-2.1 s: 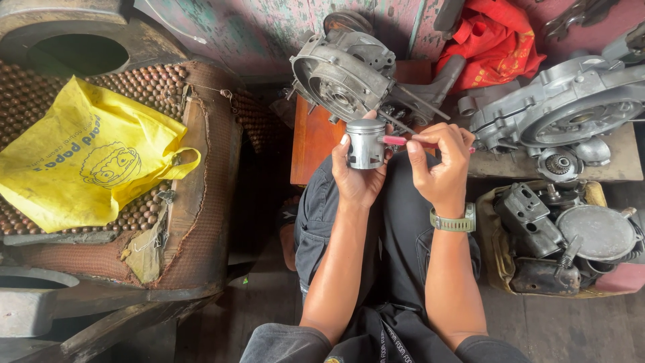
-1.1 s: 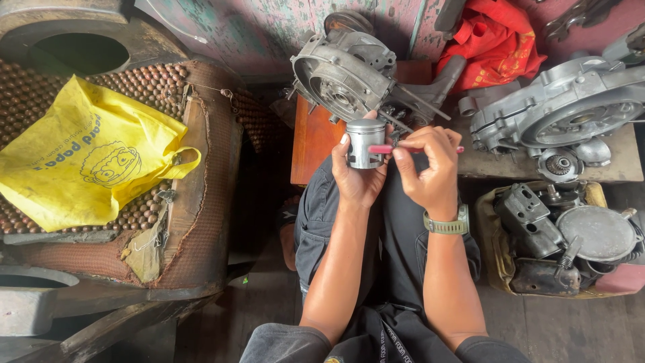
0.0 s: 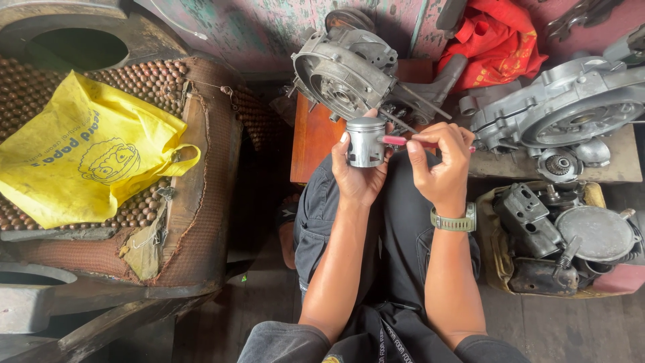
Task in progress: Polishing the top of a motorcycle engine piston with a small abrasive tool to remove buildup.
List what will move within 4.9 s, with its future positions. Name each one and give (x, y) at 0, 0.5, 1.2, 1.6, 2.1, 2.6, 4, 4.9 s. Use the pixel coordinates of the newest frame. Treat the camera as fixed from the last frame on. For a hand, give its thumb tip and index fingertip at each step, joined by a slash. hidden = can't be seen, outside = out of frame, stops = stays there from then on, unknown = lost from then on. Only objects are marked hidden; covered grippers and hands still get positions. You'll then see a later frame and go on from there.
pink abrasive tool: (406, 141) (407, 142) (391, 151) (390, 151) (392, 150) (402, 144) (396, 144) (403, 143)
right hand: (409, 138)/(414, 142) (409, 138)/(414, 143) (391, 146)/(399, 150) (390, 147)/(397, 151) (393, 145)/(400, 149) (404, 139)/(409, 144) (396, 139)/(402, 145) (404, 138)/(408, 144)

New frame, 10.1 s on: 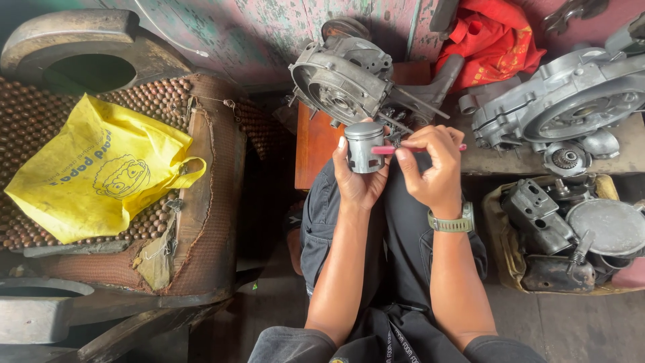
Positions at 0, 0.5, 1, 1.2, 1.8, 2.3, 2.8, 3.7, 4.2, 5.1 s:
right hand: (396, 146)/(402, 148) (394, 145)/(399, 149) (405, 141)/(409, 145) (398, 146)/(403, 149) (396, 145)/(401, 150) (402, 141)/(407, 145) (397, 142)/(402, 147) (407, 137)/(411, 141) (396, 142)/(401, 146) (401, 141)/(405, 146)

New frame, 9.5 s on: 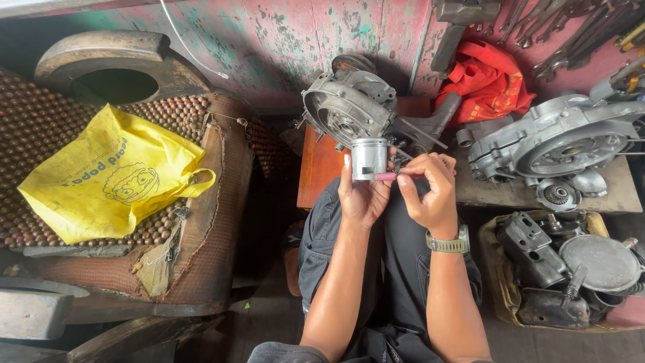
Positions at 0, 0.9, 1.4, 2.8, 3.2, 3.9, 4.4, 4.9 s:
silver engine piston: (369, 159) (372, 161) (372, 162) (378, 166) (380, 167) (382, 168) (386, 170) (380, 169)
pink abrasive tool: (397, 176) (400, 174) (407, 169) (411, 168) (410, 170) (412, 168) (415, 168) (418, 167)
left hand: (345, 157)/(381, 143) (348, 157)/(381, 142) (347, 157)/(382, 143) (355, 159)/(388, 145) (358, 162)/(390, 140) (360, 163)/(389, 140) (366, 165)/(390, 140) (360, 166)/(389, 140)
right hand: (398, 171)/(402, 176) (400, 169)/(404, 174) (409, 166)/(411, 171) (412, 165)/(415, 170) (410, 165)/(412, 171) (413, 165)/(414, 169) (416, 165)/(417, 169) (419, 162)/(420, 168)

